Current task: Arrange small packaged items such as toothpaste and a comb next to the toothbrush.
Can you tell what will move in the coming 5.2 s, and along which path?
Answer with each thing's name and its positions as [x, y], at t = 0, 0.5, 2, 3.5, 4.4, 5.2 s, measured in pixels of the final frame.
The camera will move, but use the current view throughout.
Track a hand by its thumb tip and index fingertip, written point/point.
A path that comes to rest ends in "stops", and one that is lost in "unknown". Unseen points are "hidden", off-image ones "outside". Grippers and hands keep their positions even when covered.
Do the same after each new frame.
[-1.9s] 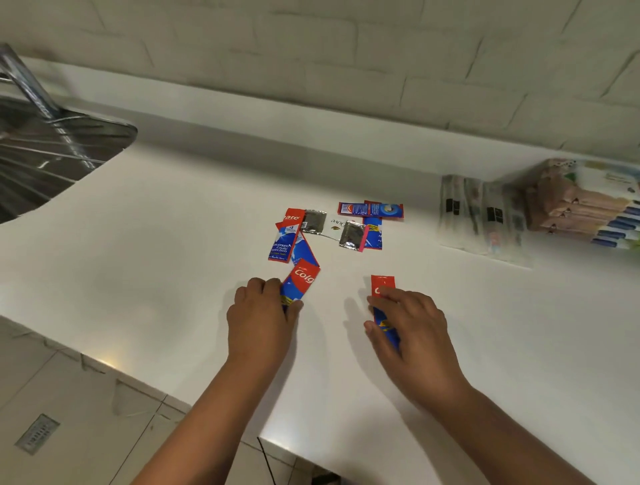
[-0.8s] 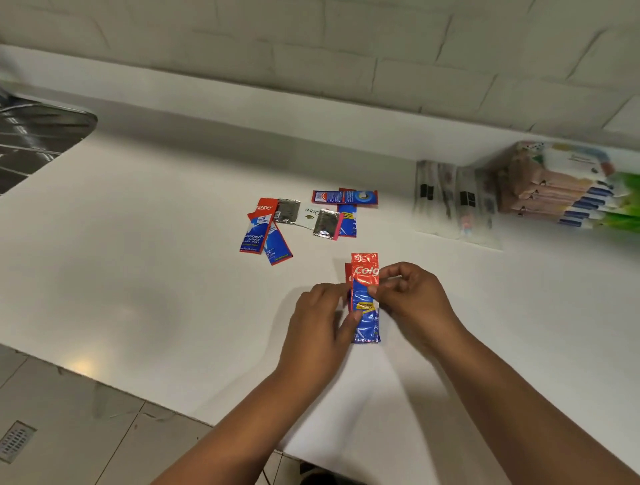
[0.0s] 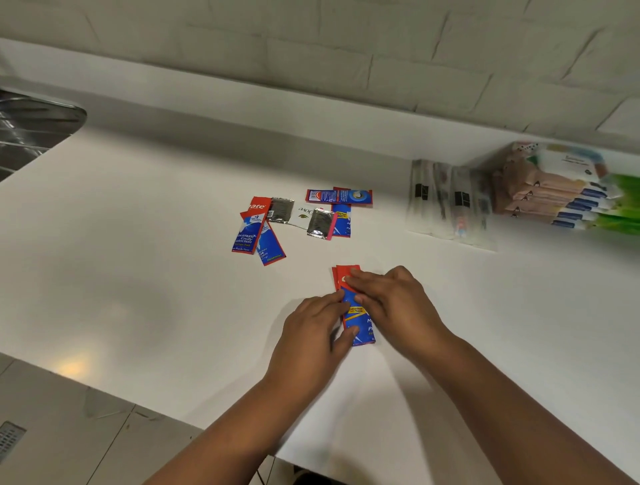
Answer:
red and blue Colgate toothpaste sachet: [251, 225] [251, 225] [358, 297] [361, 301] [364, 299] [383, 254]
left hand: [356, 326]/[350, 306] [324, 287]/[318, 270] [346, 293]/[333, 287] [371, 319]/[367, 290] [372, 321]/[365, 278] [386, 268]/[387, 238]
right hand: [358, 294]/[347, 273] [350, 281]/[346, 260] [358, 287]/[365, 280] [366, 296]/[367, 277] [372, 294]/[359, 277] [416, 235]/[422, 218]

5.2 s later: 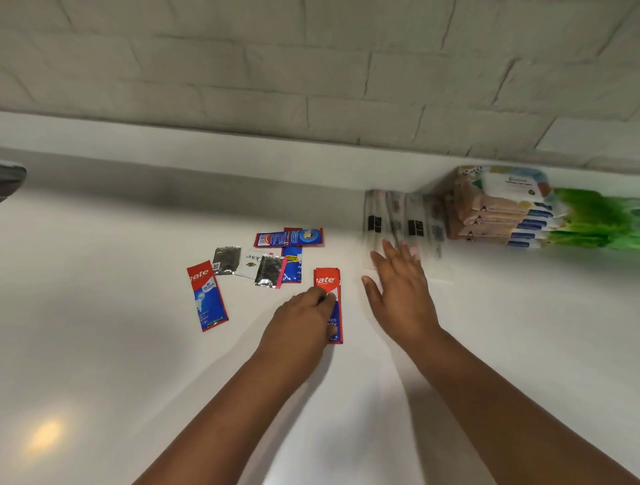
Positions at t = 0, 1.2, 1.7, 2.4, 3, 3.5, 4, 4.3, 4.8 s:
red and blue Colgate toothpaste sachet: [329, 303] [354, 223] [355, 210] stops
red and blue Colgate toothpaste sachet: [289, 238] [289, 238] [289, 238] [289, 238] [296, 230] [305, 233] [330, 310] [325, 313] [317, 300]
left hand: [337, 316]/[336, 282] [357, 234]/[360, 210] [358, 218]/[360, 195] [353, 210]/[353, 189] [296, 244]/[294, 226] [292, 233]/[296, 238] [329, 312]/[325, 291] [329, 309]/[322, 291] [297, 244]/[289, 240]
right hand: [367, 275]/[373, 254] [376, 255]/[375, 234] [376, 255]/[376, 236] [377, 254]/[382, 233] [324, 261]/[323, 245] [334, 256]/[335, 238] [340, 288]/[345, 272] [329, 289]/[334, 272] [318, 266]/[322, 254]

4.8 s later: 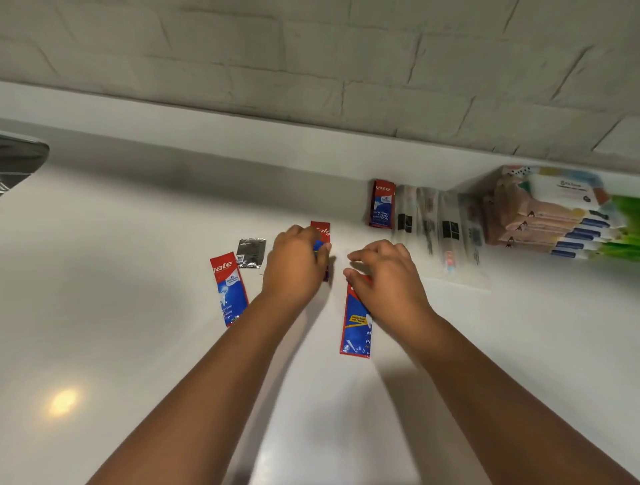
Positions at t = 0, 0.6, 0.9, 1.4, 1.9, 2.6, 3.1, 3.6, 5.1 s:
red and blue Colgate toothpaste sachet: [230, 288] [230, 288] [230, 288] [230, 288] [230, 288] [230, 288] [230, 288] [230, 288] [239, 324]
red and blue Colgate toothpaste sachet: [321, 243] [324, 224] [323, 225] [315, 245] [333, 228] [366, 312] [357, 318] [354, 324] [323, 347]
left hand: [327, 241]/[318, 235] [319, 233]/[309, 224] [319, 238]/[304, 224] [325, 248]/[305, 239] [321, 237]/[319, 224] [367, 333]/[350, 314] [355, 333]/[351, 316] [355, 334]/[355, 324] [236, 345]/[211, 329]
right hand: [348, 266]/[352, 253] [350, 258]/[352, 250] [355, 260]/[355, 253] [355, 260]/[355, 253] [361, 261]/[362, 255] [367, 277]/[374, 268] [360, 285]/[365, 267] [350, 297]/[341, 274] [252, 332]/[255, 297]

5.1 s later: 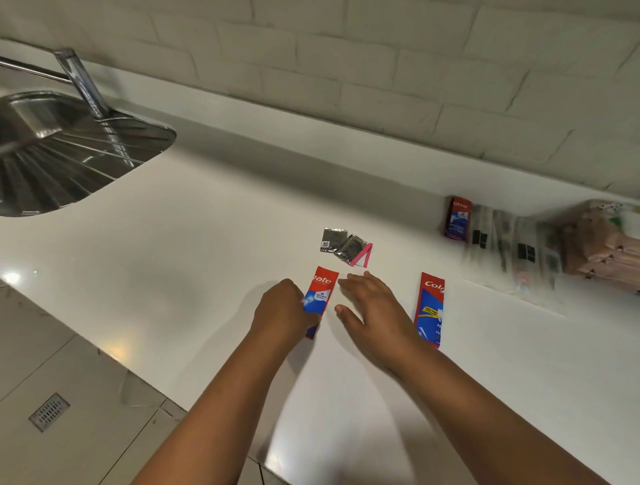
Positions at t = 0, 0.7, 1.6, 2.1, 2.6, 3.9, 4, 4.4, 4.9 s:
red and blue Colgate toothpaste sachet: [317, 299] [370, 296] [430, 308] [433, 310] [434, 299] [432, 220] [434, 218] [441, 213] [441, 213]
left hand: [317, 314]/[297, 297] [374, 317]/[354, 300] [424, 325]/[421, 317] [434, 324]/[436, 307] [437, 311]/[432, 287] [431, 231]/[429, 218] [434, 228]/[430, 217] [441, 220]/[438, 209] [443, 220]/[439, 208]
right hand: [337, 304]/[340, 275] [380, 286]/[390, 272] [437, 300]/[441, 283] [442, 299]/[443, 285] [478, 267]/[485, 249] [477, 266]/[484, 245] stops

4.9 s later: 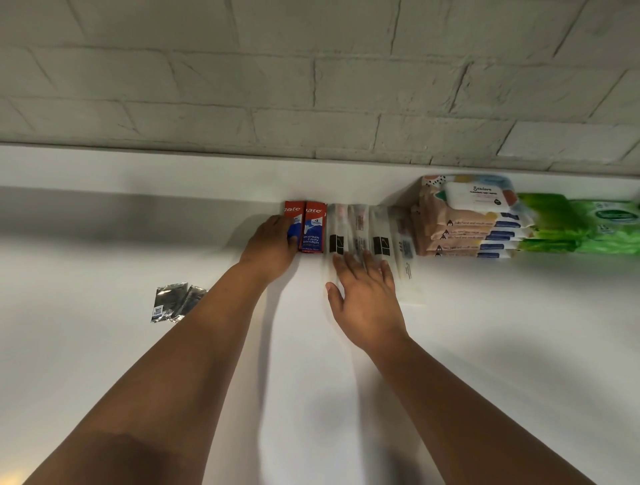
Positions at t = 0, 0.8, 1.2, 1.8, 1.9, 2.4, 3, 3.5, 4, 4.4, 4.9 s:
silver-backed sachet with gold circle: [192, 302] [192, 302] [192, 302] [202, 319] [203, 329] [243, 374] [243, 382] [244, 381] [244, 381] hidden hidden
white and pink Dove sachet: [211, 310] [211, 310] [211, 310] [211, 310] [211, 310] [211, 310] [211, 310] [214, 304] [241, 339] [256, 370] [257, 370]
left hand: [295, 235]/[290, 221] [272, 274]/[265, 251] [174, 309]/[172, 294] [209, 334]/[193, 318] [214, 344]/[201, 323] [226, 359]/[230, 350] [227, 358]/[233, 349] [211, 309]/[182, 296] [230, 342]/[232, 327] [241, 358]/[230, 349] [245, 355]/[248, 353]
right hand: [332, 279]/[337, 251] [319, 295]/[325, 266] [236, 336]/[238, 312] [224, 311]/[222, 303] [218, 326]/[218, 316] [256, 384]/[245, 380] [247, 380]/[242, 369] [239, 322]/[236, 318] [243, 329]/[234, 321] [259, 376]/[259, 368] [256, 380]/[257, 371]

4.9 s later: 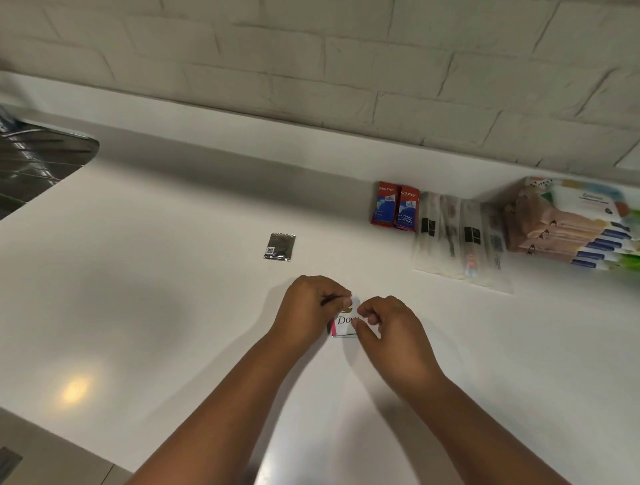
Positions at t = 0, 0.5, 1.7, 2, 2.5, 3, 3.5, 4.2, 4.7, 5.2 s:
silver-backed white sachet: [280, 247] [287, 243] [348, 309] [346, 315] [351, 316] [356, 310] [376, 282] [398, 247] [406, 243] [407, 244]
left hand: [349, 298]/[351, 297] [295, 241]/[281, 240] [332, 309]/[334, 310] [329, 314]/[331, 310] [354, 338]/[357, 315] [348, 326]/[354, 321] [372, 297]/[373, 295] [394, 257]/[404, 241] [397, 255]/[412, 242] [401, 258]/[407, 237]
right hand: [357, 320]/[358, 313] [346, 280]/[345, 279] [357, 300]/[360, 286] [357, 308]/[358, 297] [366, 301]/[367, 293] [385, 316]/[383, 305] [430, 279]/[432, 263] [431, 267]/[434, 246] stops

